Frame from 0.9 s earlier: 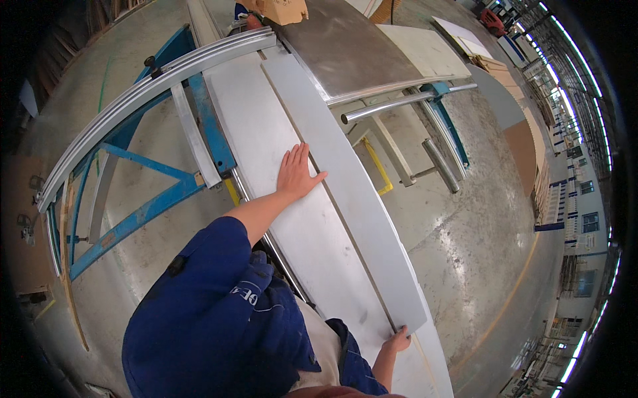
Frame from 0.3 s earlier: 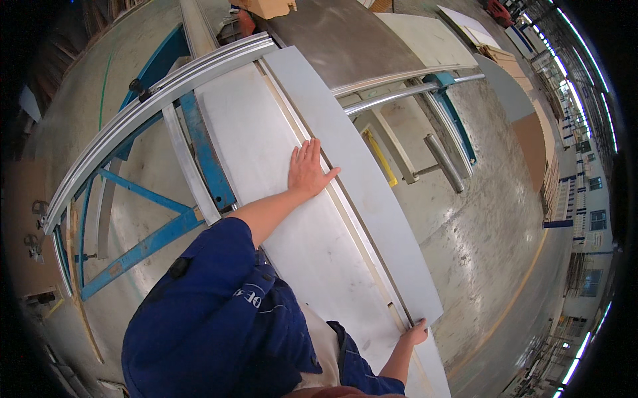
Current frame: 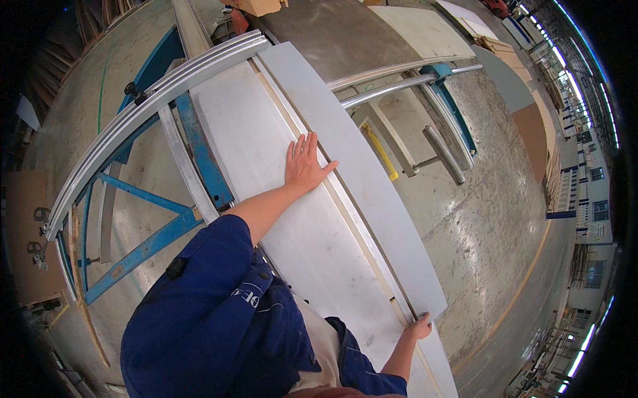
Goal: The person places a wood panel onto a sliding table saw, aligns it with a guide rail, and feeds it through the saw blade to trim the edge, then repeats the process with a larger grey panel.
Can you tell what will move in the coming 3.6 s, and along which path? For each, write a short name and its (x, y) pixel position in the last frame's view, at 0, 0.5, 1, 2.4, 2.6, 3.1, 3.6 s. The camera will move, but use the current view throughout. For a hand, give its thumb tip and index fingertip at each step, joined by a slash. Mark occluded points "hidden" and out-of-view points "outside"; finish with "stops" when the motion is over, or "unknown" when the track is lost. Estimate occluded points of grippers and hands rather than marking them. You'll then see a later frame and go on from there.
long grey panel: (367, 167) (373, 182) (374, 201) (354, 157) (348, 150) (337, 133) (328, 133)
aluminium sliding saw table with fence: (319, 224) (319, 224) (319, 224) (319, 224) (319, 224) (319, 224) (289, 199)
right hand: (428, 313)/(427, 317) (427, 317)/(425, 320) (421, 325)/(420, 332) (421, 320)/(416, 335) (421, 315)/(417, 332) (414, 290)/(414, 311) (382, 245)/(385, 264)

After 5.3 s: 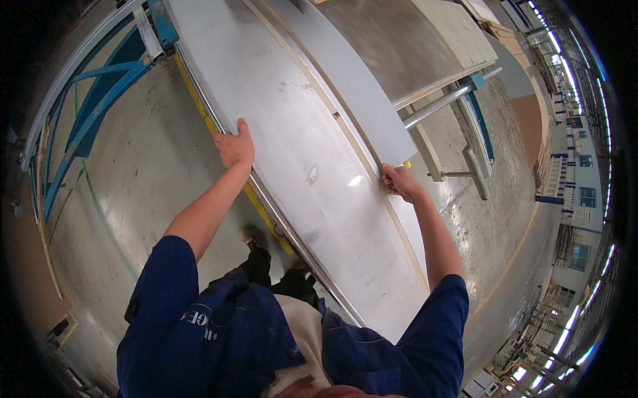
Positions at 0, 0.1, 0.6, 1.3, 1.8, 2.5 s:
long grey panel: (341, 62) (341, 61) (339, 59) (347, 78) (348, 85) (342, 89)
aluminium sliding saw table with fence: (291, 134) (291, 134) (290, 137) (295, 138) (297, 136) (299, 165)
left hand: (243, 120)/(224, 137) (243, 121)/(224, 137) (241, 121)/(222, 138) (239, 119)/(220, 137) (243, 117)/(213, 133) (296, 241)/(287, 241)
right hand: (382, 165)/(385, 180) (383, 164)/(386, 180) (384, 162)/(387, 177) (380, 157)/(384, 173) (380, 154)/(382, 169) (319, 168)/(317, 160)

